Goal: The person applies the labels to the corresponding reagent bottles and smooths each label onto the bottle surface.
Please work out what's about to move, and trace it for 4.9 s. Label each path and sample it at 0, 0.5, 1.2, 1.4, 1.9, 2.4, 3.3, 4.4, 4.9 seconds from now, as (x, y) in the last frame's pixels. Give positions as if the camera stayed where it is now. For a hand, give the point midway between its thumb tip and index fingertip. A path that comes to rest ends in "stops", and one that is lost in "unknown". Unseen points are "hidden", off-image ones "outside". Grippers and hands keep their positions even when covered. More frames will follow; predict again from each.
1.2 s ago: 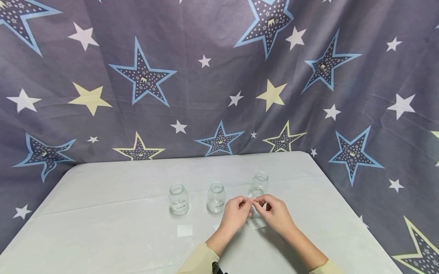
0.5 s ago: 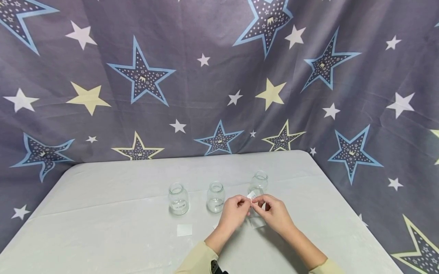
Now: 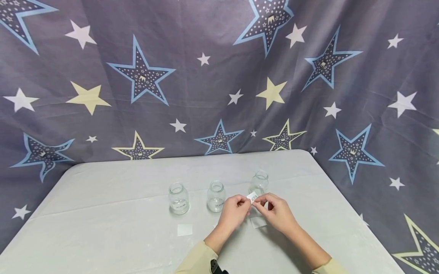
small white handwritten label: (252, 198) (256, 200) (257, 199) (258, 199) (258, 198) (260, 197) stops
left hand: (245, 202) (247, 204) (249, 203) (248, 203) (248, 201) (250, 201) (251, 198) stops
right hand: (250, 203) (256, 196) (259, 197) (260, 197) (260, 198) (262, 197) (262, 195) (262, 193) (264, 192)

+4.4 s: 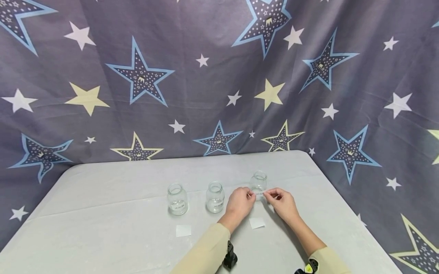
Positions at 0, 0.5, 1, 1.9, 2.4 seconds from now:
left hand: (249, 195) (249, 195) (246, 188) stops

